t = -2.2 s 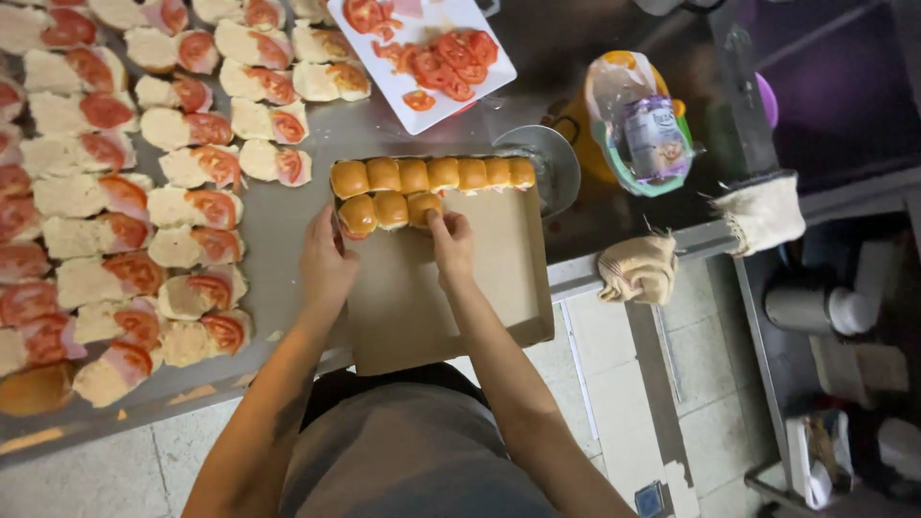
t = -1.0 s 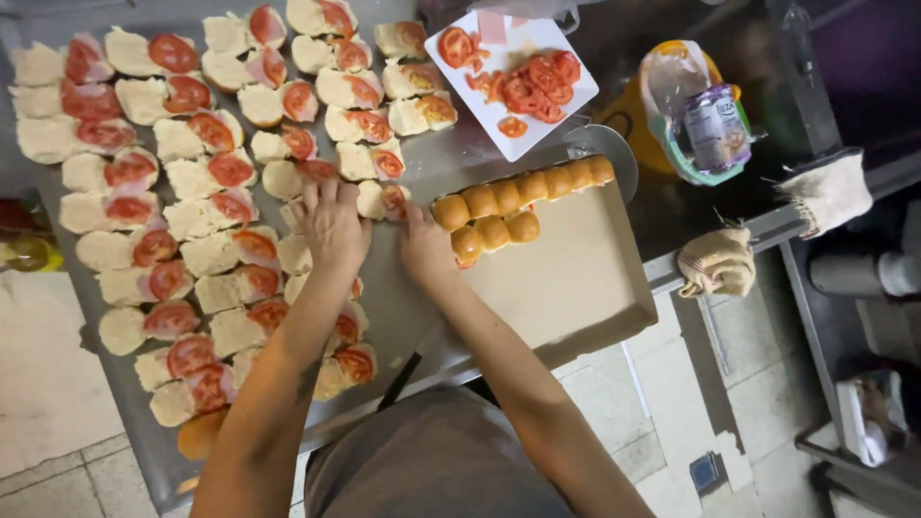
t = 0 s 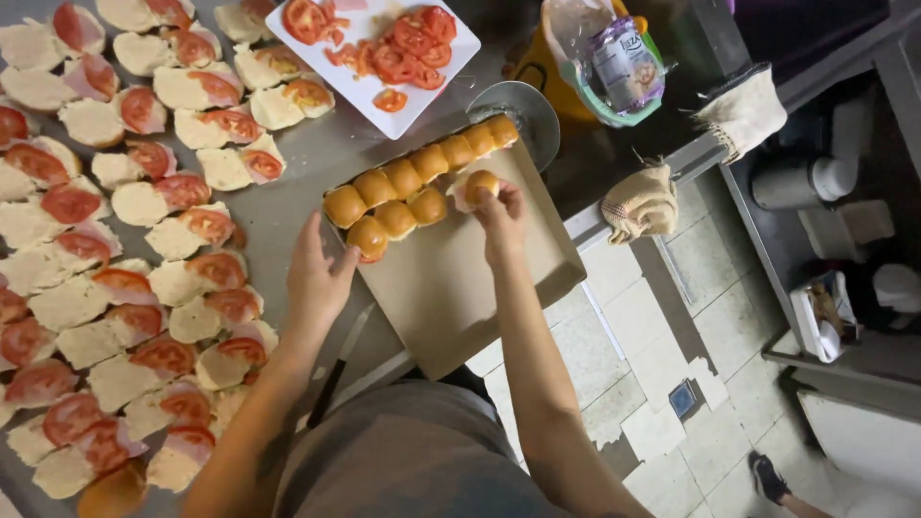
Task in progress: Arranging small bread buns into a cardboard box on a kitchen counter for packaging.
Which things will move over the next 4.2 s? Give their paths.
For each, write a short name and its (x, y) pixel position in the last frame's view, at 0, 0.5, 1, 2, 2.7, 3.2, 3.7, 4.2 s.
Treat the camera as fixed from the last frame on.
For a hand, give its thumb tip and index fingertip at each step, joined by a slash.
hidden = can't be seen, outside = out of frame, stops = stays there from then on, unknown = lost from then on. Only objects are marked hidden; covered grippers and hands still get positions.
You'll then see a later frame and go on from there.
small ham and tomato bun: (478, 189) (447, 191) stops
small ham and tomato bun: (240, 163) (240, 163) (248, 169) (249, 171) (243, 163) (494, 195) (533, 228) hidden
crumpled beige cloth: (640, 204) (640, 204) (640, 204) (640, 204) (640, 204) (640, 204) (647, 202) (608, 216)
left hand: (355, 249)/(315, 216) (360, 258)/(325, 224) (226, 197)/(194, 176) (214, 184)/(194, 159) (218, 181)/(195, 142) (347, 249)/(318, 214) (553, 244)/(523, 206) (650, 230)/(641, 194)
right hand: (479, 189)/(490, 184) (452, 193)/(462, 180) (276, 166)/(279, 154) (266, 157)/(278, 155) (237, 152)/(269, 146) (498, 194)/(499, 186) (611, 221)/(639, 203) (649, 230)/(664, 215)

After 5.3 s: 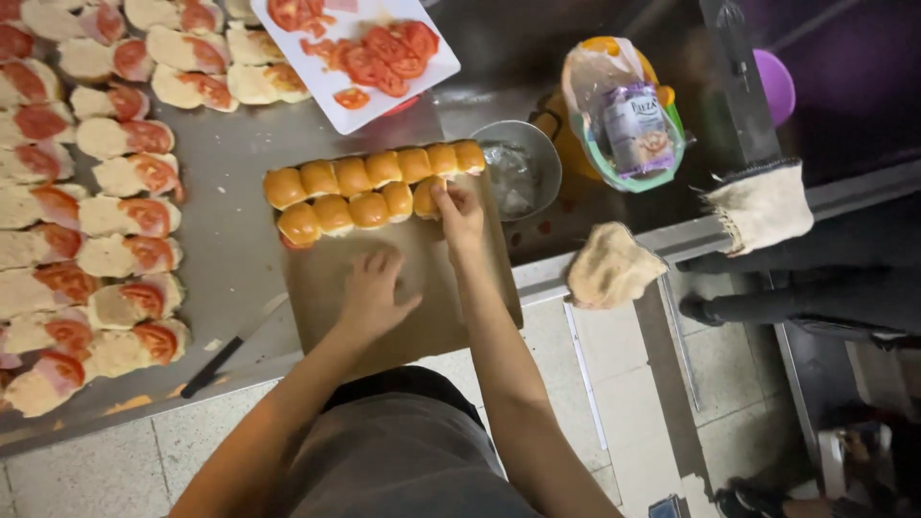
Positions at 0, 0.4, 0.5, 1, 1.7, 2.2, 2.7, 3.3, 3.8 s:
small ham and tomato bun: (268, 82) (268, 82) (268, 82) (268, 82) (257, 80) (192, 155) (465, 216) (454, 200) (452, 201)
left hand: (424, 291)/(405, 256) (404, 330)/(399, 283) (395, 328)/(395, 283) (206, 140)/(183, 95) (238, 93)/(233, 65) (152, 167)/(124, 111) (344, 365)/(359, 335) (341, 364)/(353, 340) (341, 367)/(352, 343)
right hand: (437, 184)/(448, 188) (426, 191)/(441, 189) (428, 196)/(451, 193) (250, 123)/(280, 100) (238, 69)/(258, 70) (189, 159)/(222, 159) (471, 225)/(484, 239) (451, 212)/(463, 209) (453, 189)/(465, 209)

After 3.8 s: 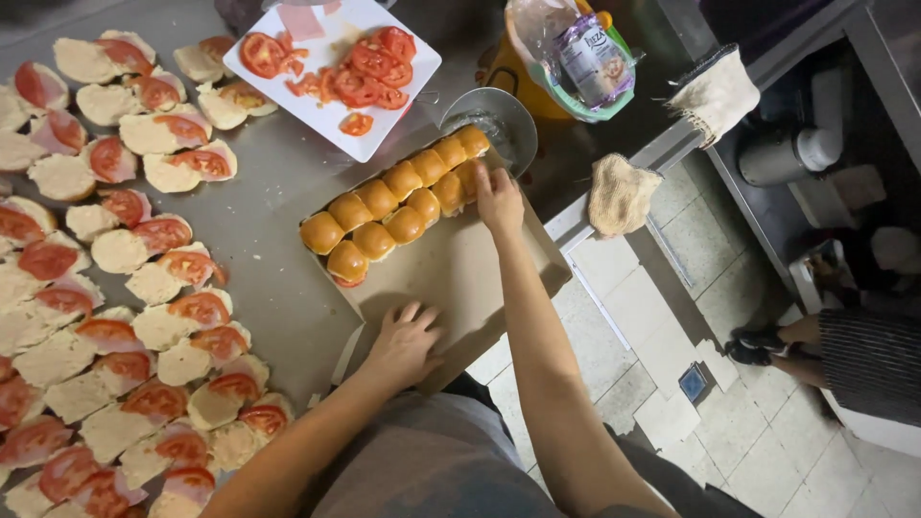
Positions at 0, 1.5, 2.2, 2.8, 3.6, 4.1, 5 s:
small ham and tomato bun: (190, 165) (216, 161) (226, 164) (389, 222) (502, 168) (493, 173) (497, 176)
left hand: (442, 361)/(439, 337) (178, 174)/(173, 152) (207, 169)/(188, 142) (380, 268)/(342, 218) (459, 336)/(469, 297) (464, 338)/(469, 299) (450, 282)/(436, 242)
right hand: (476, 165)/(486, 181) (227, 155)/(223, 144) (233, 158)/(230, 153) (416, 211)/(422, 194) (518, 161)/(523, 158) (503, 161)/(513, 163) (484, 194)/(493, 169)

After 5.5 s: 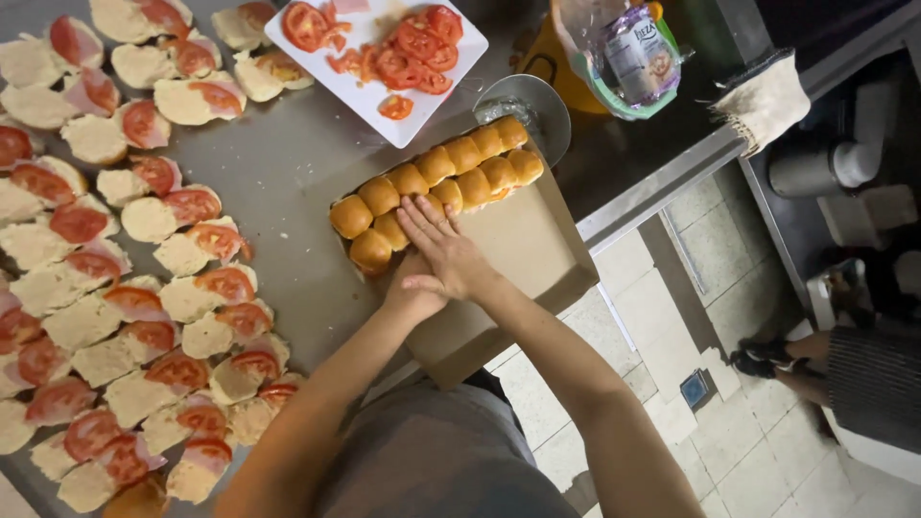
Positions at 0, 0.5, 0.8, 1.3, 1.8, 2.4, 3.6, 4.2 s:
small ham and tomato bun: (265, 407) (265, 407) (265, 407) (265, 407) (265, 407) (265, 407) (349, 295) (348, 269)
left hand: (471, 259)/(454, 206) (450, 285)/(440, 241) (453, 291)/(444, 246) (431, 279)/(439, 232) (440, 270)/(434, 248) (333, 385)/(324, 352) (344, 390)/(309, 352) (374, 382)/(367, 351)
right hand: (399, 293)/(397, 215) (424, 237)/(421, 203) (489, 194)/(497, 166) (385, 285)/(395, 237) (419, 292)/(425, 261) (429, 300)/(435, 277) (354, 301)/(364, 282) (353, 264)/(368, 246)

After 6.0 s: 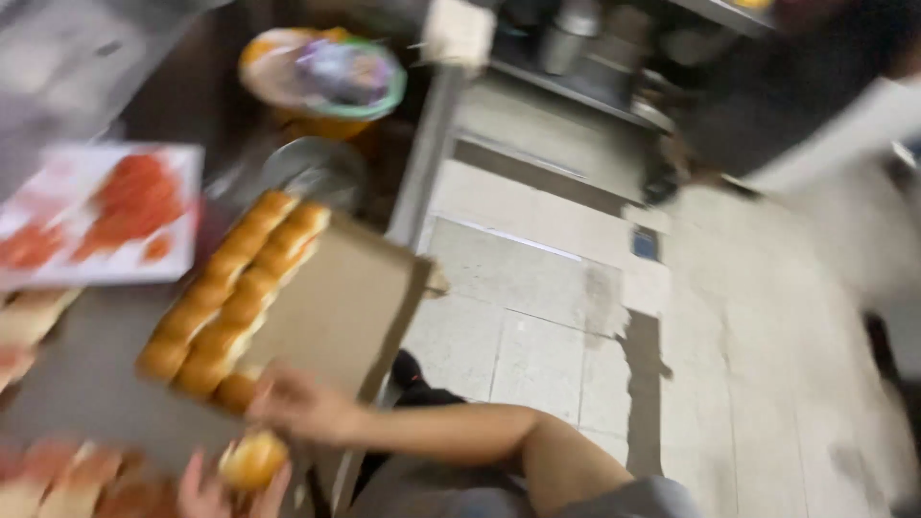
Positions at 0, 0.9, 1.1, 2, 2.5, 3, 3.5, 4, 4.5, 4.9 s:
small ham and tomato bun: (252, 460) (247, 354) (249, 350) stops
small ham and tomato bun: outside outside outside outside (199, 415) (266, 319) stops
small ham and tomato bun: (114, 511) (114, 511) (114, 511) (114, 511) (114, 511) (114, 511) (114, 511) (111, 499) (199, 393) (286, 291)
left hand: (285, 476)/(195, 458) (260, 421)/(190, 417) (260, 426)/(193, 406) outside (204, 489)/(119, 500) (252, 420)/(182, 402) outside outside (192, 454)/(125, 467) (232, 402)/(185, 404)
right hand: (256, 413)/(259, 403) (246, 356)/(264, 333) (250, 346)/(264, 325) (169, 490)/(168, 489) (224, 402)/(213, 380) (270, 317)/(274, 308) (149, 461)/(142, 451) (140, 468)/(138, 468) (201, 387)/(203, 363) (280, 276)/(297, 269)

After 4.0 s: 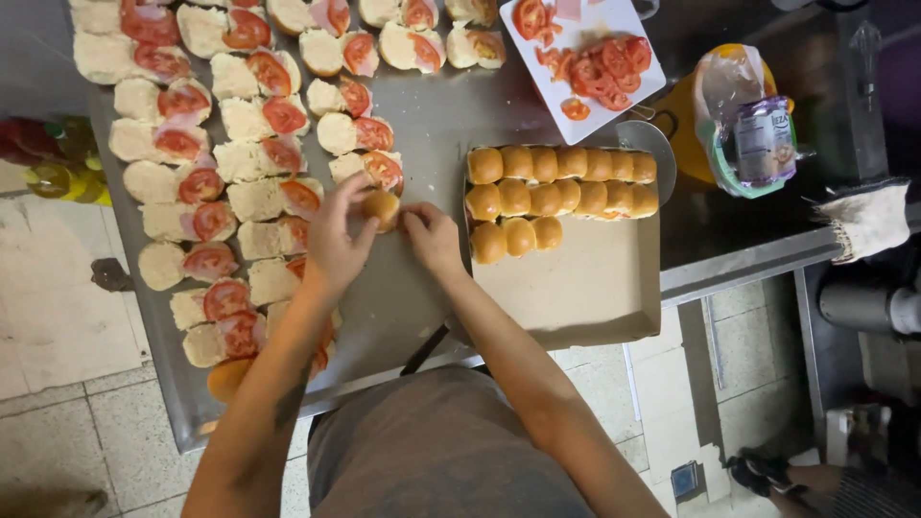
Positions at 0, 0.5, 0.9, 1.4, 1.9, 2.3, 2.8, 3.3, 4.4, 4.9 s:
small ham and tomato bun: (378, 210) (497, 233) (575, 233) stops
small ham and tomato bun: (366, 170) (366, 170) (366, 170) (366, 170) (382, 172) (378, 175) (409, 202) (562, 291) (608, 236) (608, 236)
small ham and tomato bun: (354, 134) (354, 134) (354, 134) (354, 134) (354, 134) (354, 134) (354, 134) (354, 134) (354, 134) (375, 149)
left hand: (376, 218)/(364, 175) (472, 269)/(439, 224) (499, 262)/(468, 219) (364, 215)/(349, 159) (366, 188)/(376, 146) (378, 176)/(354, 159) (426, 229)/(398, 183) (573, 291)/(601, 282) (347, 175)/(333, 115) (372, 158)/(374, 115)
right hand: (406, 215)/(400, 211) (510, 237)/(523, 224) (591, 224)/(597, 230) (468, 201)/(477, 191) (400, 170)/(408, 170) (402, 172)/(406, 173) (436, 210)/(425, 198) (584, 284)/(578, 261) (455, 178)/(458, 158) (392, 150)/(392, 139)

